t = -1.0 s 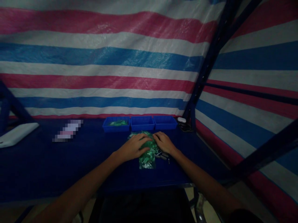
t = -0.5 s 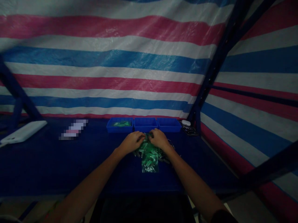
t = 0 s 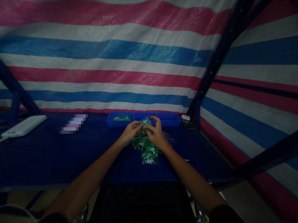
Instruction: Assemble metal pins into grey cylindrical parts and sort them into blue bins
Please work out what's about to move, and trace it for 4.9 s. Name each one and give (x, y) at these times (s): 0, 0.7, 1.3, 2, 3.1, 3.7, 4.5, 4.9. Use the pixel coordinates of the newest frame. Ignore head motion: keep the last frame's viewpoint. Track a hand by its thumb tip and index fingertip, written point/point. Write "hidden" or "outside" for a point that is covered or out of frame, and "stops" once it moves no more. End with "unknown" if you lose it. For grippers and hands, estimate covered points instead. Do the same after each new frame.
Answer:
small green plastic parts bag: (146, 125) (144, 124) (143, 130) (144, 132) (128, 120) (127, 118) (123, 117) hidden
small green plastic parts bag: hidden hidden hidden hidden (148, 123) (146, 126) (141, 123) (122, 116)
left hand: (143, 124)/(141, 127) (138, 125)/(140, 125) (140, 124)/(141, 124) (143, 126)/(144, 128) (133, 120)/(132, 118) (122, 117)/(124, 116) (141, 128)/(139, 123) (120, 116)/(121, 114)
right hand: (148, 130)/(143, 129) (146, 118)/(149, 112) (146, 125)/(146, 124) (148, 124)/(147, 126) (151, 123)/(154, 118) (149, 125)/(148, 124) (146, 128)/(141, 128) (148, 127)/(144, 126)

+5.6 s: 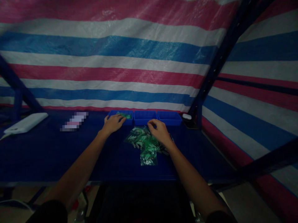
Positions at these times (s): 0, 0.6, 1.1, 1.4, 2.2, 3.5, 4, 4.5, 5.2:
small green plastic parts bag: hidden hidden hidden hidden hidden hidden (144, 131) (144, 131) (141, 125)
left hand: (126, 118)/(125, 118) (140, 132)/(138, 127) (136, 127)/(137, 122) (139, 131)/(142, 133) (139, 129)/(142, 129) (144, 136)/(146, 131) (142, 137)/(143, 135) (142, 138)/(142, 136) (135, 121)/(141, 129)
right hand: (149, 124)/(147, 125) (147, 127)/(146, 127) (144, 125)/(143, 131) (145, 125)/(146, 131) (144, 124)/(142, 129) (148, 127)/(148, 124) (145, 132)/(146, 126) (145, 129)/(146, 123) (146, 121)/(144, 121)

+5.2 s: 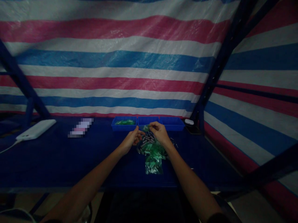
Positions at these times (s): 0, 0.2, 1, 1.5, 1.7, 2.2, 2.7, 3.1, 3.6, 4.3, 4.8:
small green plastic parts bag: (145, 131) (142, 130) (131, 124) (129, 121) (130, 120) (126, 122) (126, 122) (126, 122) (126, 122) (126, 122) hidden
small green plastic parts bag: hidden hidden hidden hidden hidden hidden (160, 140) (160, 138) (159, 137) (144, 129) (144, 127)
left hand: (139, 126)/(144, 134) (141, 130)/(141, 131) (132, 123)/(129, 118) (127, 122)/(126, 120) (131, 121)/(128, 119) (148, 139)/(152, 138) (142, 135)/(147, 136) (143, 136)/(146, 136) (142, 136)/(147, 136) (145, 130)/(143, 129) (141, 129)/(144, 130)
right hand: (150, 127)/(148, 126) (148, 131)/(144, 131) (143, 130)/(142, 131) (145, 129)/(143, 130) (148, 127)/(147, 128) (155, 130)/(154, 131) (161, 136)/(162, 135) (161, 136)/(161, 133) (161, 138)/(160, 133) (149, 132)/(145, 132) (149, 128)/(145, 127)

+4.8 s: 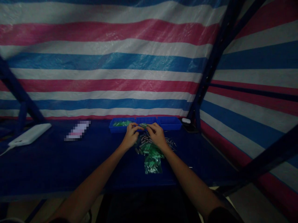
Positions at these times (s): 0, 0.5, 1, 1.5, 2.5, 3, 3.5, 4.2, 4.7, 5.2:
small green plastic parts bag: (143, 127) (131, 122) (129, 123) (128, 123) (125, 123) (125, 123) (125, 123) (125, 123) (125, 123) hidden
small green plastic parts bag: hidden hidden hidden hidden (156, 140) (157, 135) (146, 131) (145, 134) (142, 129) (121, 124)
left hand: (139, 130)/(143, 130) (128, 122)/(129, 120) (128, 125)/(129, 125) (129, 124)/(128, 123) (147, 150)/(148, 139) (154, 146)/(155, 140) (144, 129)/(145, 135) (140, 130)/(142, 129) (139, 127)/(140, 130) (120, 126)/(119, 124)
right hand: (148, 128)/(144, 127) (145, 133)/(141, 130) (143, 132)/(142, 131) (149, 128)/(148, 127) (159, 140)/(156, 137) (159, 133)/(156, 131) (149, 134)/(145, 136) (147, 129)/(145, 132) (152, 136)/(143, 131) (152, 130)/(148, 130)

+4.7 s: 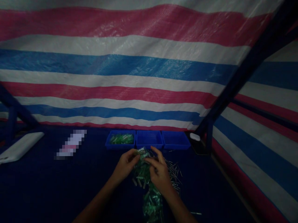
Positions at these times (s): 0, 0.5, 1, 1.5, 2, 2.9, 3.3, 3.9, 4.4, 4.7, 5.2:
small green plastic parts bag: (143, 155) (119, 140) stops
thin metal pin: (196, 213) (196, 213) (196, 213) (196, 213) (193, 211) (146, 152) (142, 157) (158, 144) hidden hidden hidden
grey cylindrical part: hidden hidden hidden hidden hidden (143, 150) (140, 155) (155, 144) hidden hidden hidden
grey cylindrical part: hidden hidden hidden hidden hidden hidden hidden hidden (141, 154) (141, 154) (156, 140)
left hand: (139, 154)/(140, 155) (117, 144)/(117, 139) (136, 163)/(140, 158) (143, 171)/(147, 162) (140, 165)/(142, 161) (143, 151)/(143, 153) (140, 154)/(140, 158) (143, 155)/(141, 159) (140, 156)/(140, 159) (141, 152)/(140, 158) (142, 154)/(147, 153)
right hand: (153, 166)/(143, 159) (155, 158)/(150, 156) (157, 209)/(163, 196) (164, 210)/(161, 200) (196, 214)/(194, 213) (146, 153)/(143, 147) (145, 159)/(141, 143) (158, 144)/(158, 146) (143, 156)/(143, 149) (143, 158)/(141, 154) (154, 141)/(157, 135)

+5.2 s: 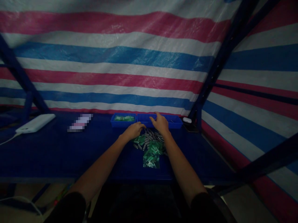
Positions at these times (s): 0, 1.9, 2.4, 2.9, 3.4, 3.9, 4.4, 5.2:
right hand: (151, 117)/(154, 113) (148, 125)/(148, 128) (150, 122)/(149, 129) (146, 124)/(146, 125) (162, 127)/(162, 126) (164, 129)/(164, 129) (154, 131)/(153, 130) (153, 125)/(153, 128)

